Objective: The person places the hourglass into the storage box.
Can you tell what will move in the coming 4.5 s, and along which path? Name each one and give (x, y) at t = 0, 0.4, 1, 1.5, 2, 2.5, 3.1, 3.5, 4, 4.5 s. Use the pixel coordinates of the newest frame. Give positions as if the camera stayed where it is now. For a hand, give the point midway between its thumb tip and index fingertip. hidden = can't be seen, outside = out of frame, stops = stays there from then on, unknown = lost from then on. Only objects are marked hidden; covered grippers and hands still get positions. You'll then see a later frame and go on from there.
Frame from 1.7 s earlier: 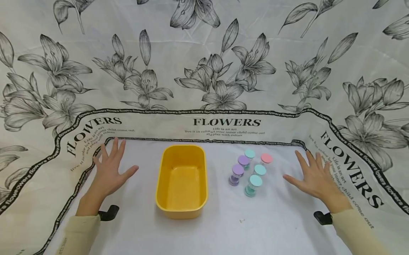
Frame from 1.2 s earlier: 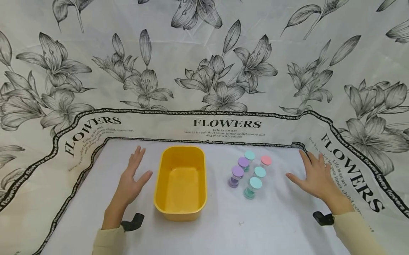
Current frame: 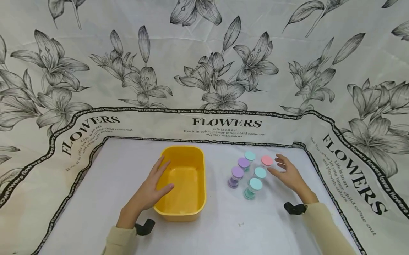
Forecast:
pink hourglass: (265, 164) (264, 164) (263, 160) (266, 142) (243, 135) (203, 145) (183, 155) (177, 160) (173, 165) (173, 166)
right hand: (277, 161) (271, 161) (270, 156) (275, 135) (250, 128) (209, 139) (188, 150) (182, 156) (179, 162) (178, 163)

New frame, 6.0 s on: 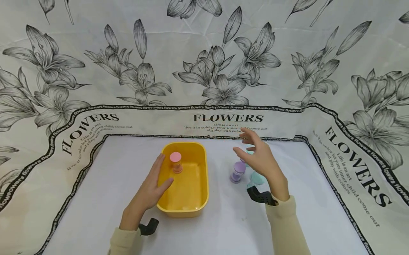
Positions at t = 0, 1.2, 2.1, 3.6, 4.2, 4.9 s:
teal hourglass: (255, 182) (256, 184) (238, 171) (186, 162) (180, 166) (176, 174)
right hand: (243, 138) (263, 179) (245, 166) (192, 157) (186, 163) (183, 170)

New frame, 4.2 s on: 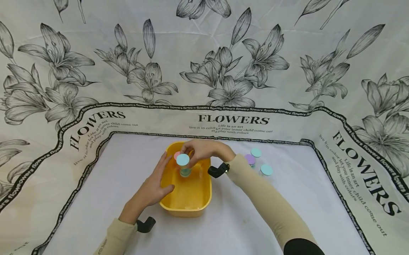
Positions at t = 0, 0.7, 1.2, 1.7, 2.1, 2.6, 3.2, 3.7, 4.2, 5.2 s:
teal hourglass: (184, 166) (180, 174) stops
right hand: (190, 162) (187, 170) (186, 170) (188, 167) (198, 151) (231, 141) (265, 151) (275, 164) (270, 172) (271, 171)

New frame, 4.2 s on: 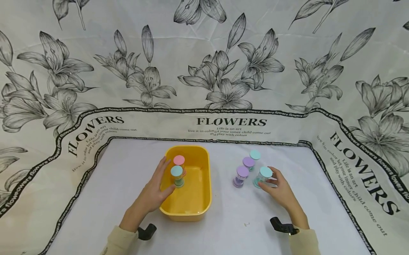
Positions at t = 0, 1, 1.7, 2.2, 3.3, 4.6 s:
teal hourglass: (262, 177) (262, 177) (266, 176) (267, 173) (255, 165) (216, 154)
right hand: (269, 174) (270, 173) (272, 170) (275, 166) (263, 156) (223, 150)

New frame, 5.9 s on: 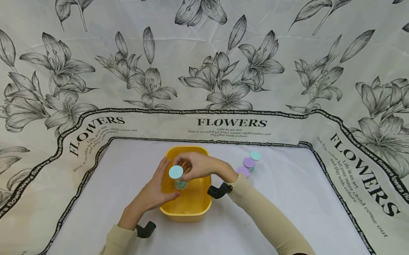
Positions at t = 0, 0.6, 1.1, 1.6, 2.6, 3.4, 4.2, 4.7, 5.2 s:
teal hourglass: (178, 178) (176, 188) (177, 191) (179, 197) (176, 191) stops
right hand: (184, 174) (182, 186) (183, 189) (185, 184) (184, 186) (222, 153) (251, 173) (247, 175) (245, 173)

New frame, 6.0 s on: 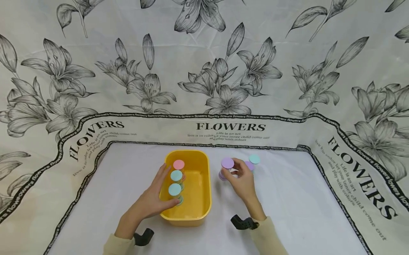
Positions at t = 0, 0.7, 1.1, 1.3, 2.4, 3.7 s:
purple hourglass: (225, 169) (209, 152) (196, 158) (194, 159) (190, 170) (190, 170)
right hand: (232, 164) (215, 147) (201, 152) (198, 154) (195, 167) (196, 167)

